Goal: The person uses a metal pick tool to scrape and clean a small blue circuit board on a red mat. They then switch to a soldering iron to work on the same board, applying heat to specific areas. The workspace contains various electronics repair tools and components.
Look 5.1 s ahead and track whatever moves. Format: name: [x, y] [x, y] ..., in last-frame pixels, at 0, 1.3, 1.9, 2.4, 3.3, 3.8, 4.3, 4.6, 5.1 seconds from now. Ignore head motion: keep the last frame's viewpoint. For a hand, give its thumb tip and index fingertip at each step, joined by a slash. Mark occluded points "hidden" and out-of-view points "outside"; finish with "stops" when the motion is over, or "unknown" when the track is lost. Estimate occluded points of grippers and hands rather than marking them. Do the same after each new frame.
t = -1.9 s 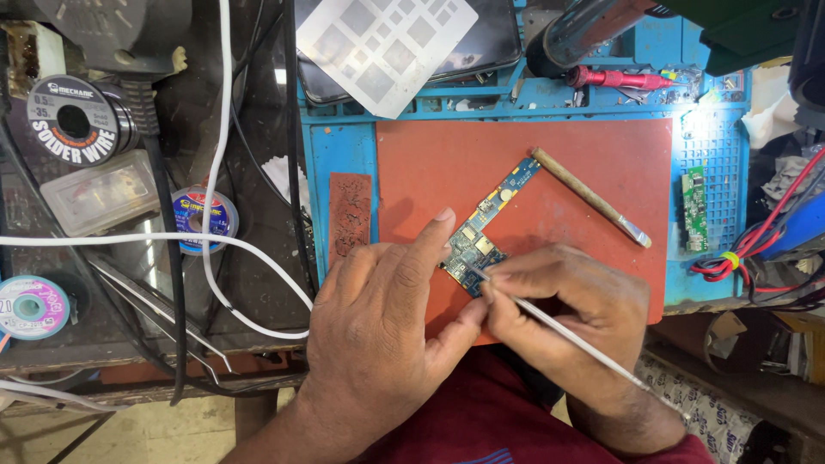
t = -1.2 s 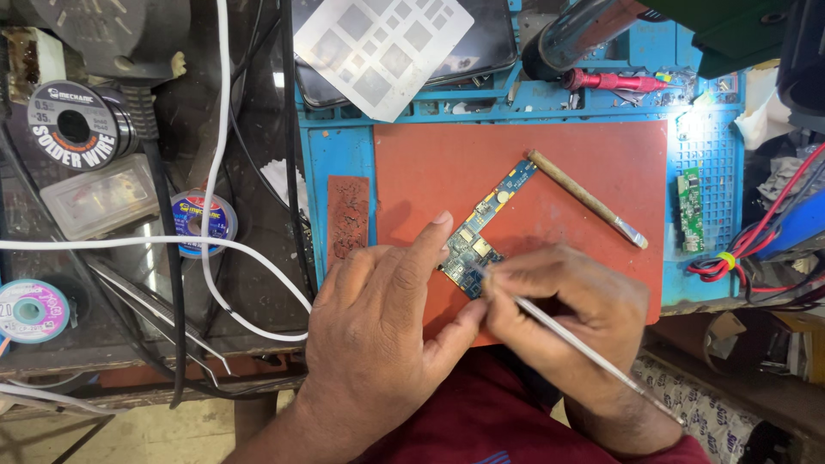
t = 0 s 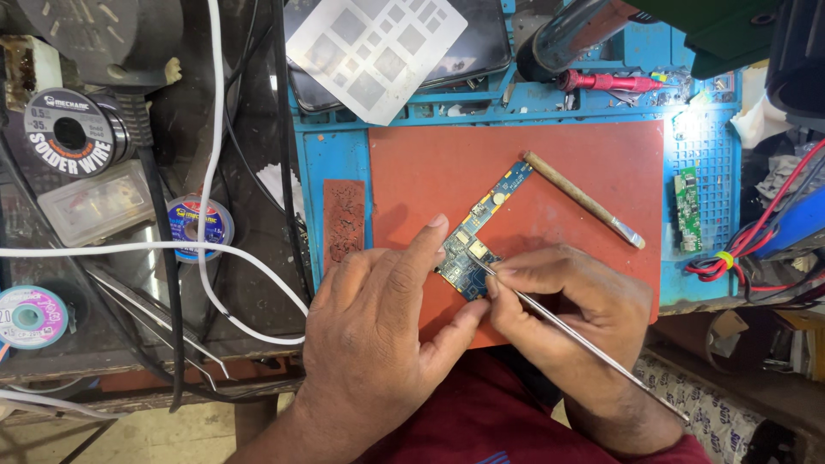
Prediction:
straight metal tweezers with perforated handle: [576, 336] [575, 344] [576, 339] [596, 320] [578, 332] [578, 330] [579, 327] [576, 327] [572, 332]
right hand: [493, 287]/[506, 274] [494, 293]/[501, 278] [494, 290]/[503, 277] [517, 286]/[533, 260] [497, 290]/[511, 267] [496, 287]/[512, 266] [495, 286]/[512, 264] [493, 287]/[508, 267] [490, 292]/[505, 269]

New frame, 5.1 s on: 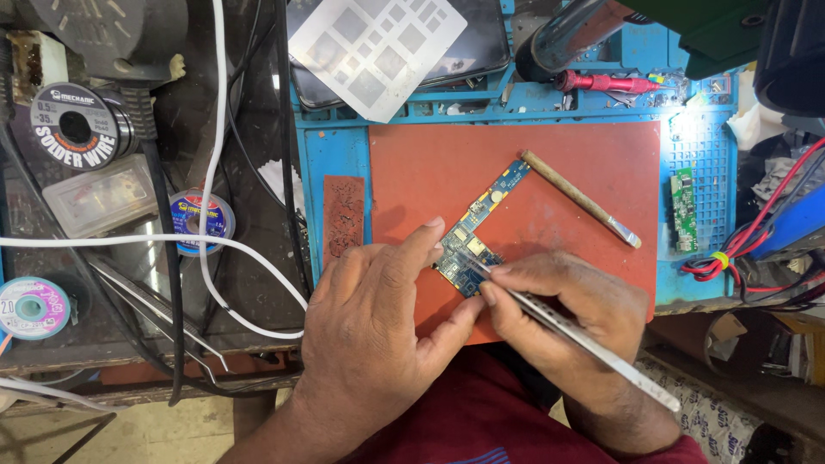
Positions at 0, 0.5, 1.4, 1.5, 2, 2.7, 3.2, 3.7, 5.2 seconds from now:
left hand: [478, 304]/[432, 221] [473, 307]/[424, 282] stops

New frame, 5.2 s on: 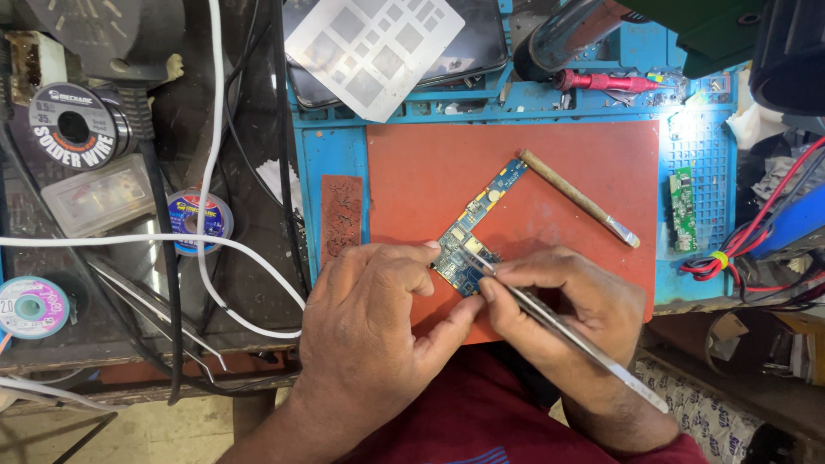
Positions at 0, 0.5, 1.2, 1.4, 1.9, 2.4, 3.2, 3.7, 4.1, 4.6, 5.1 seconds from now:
blue L-shaped circuit board: [465, 237] [463, 237] [455, 244] [436, 239] [436, 239] [436, 239] [436, 239] [436, 239] [436, 239] [441, 241] [475, 254]
straight metal tweezers with perforated handle: [563, 330] [590, 330] [617, 322] [607, 335] [610, 350] [601, 366] [603, 364] [612, 411] [644, 425] [577, 345] [613, 342]
left hand: [469, 306]/[422, 284] [472, 304]/[422, 276] [485, 269]/[471, 174] [502, 313]/[481, 243] [461, 329]/[464, 304] [486, 362]/[478, 352] [489, 363]/[484, 348] [490, 404]/[478, 384] [479, 446]/[459, 434] [455, 292]/[440, 201] [436, 303]/[475, 199]
right hand: [486, 289]/[506, 274] [504, 296]/[525, 278] [549, 303]/[565, 281] [541, 321]/[562, 299] [566, 354]/[575, 338] [546, 371]/[562, 364] [544, 365]/[561, 362] [534, 403]/[561, 407] [606, 462]/[606, 444] [508, 308]/[525, 299] [529, 304]/[545, 304]

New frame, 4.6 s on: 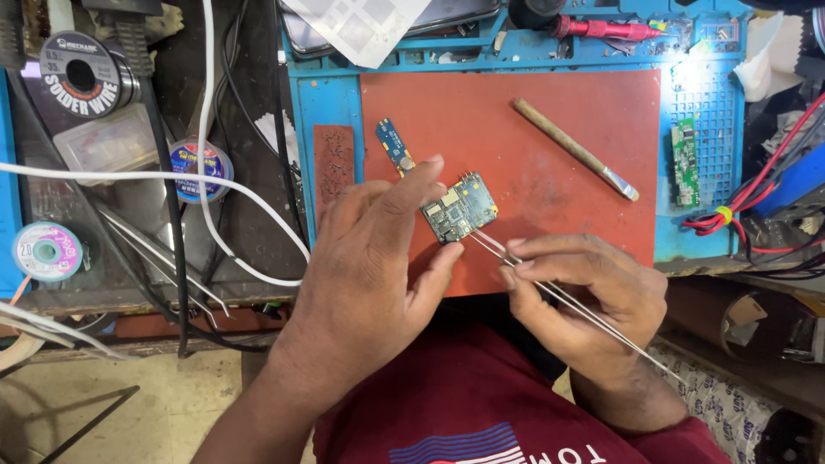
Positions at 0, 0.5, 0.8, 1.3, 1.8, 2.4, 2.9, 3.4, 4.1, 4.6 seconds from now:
blue L-shaped circuit board: [438, 200] [472, 211] stops
straight metal tweezers with perforated handle: [576, 307] [613, 302] [609, 293] [588, 291] [583, 288] stops
left hand: [454, 253]/[436, 156] [435, 264]/[469, 151] [507, 265]/[443, 141] [484, 272]/[433, 159] [484, 274]/[419, 161] [484, 272]/[416, 161] [484, 274]/[414, 160] stops
right hand: [508, 272]/[525, 262] [530, 269]/[545, 266] [524, 264]/[550, 244] [503, 255]/[527, 240] stops

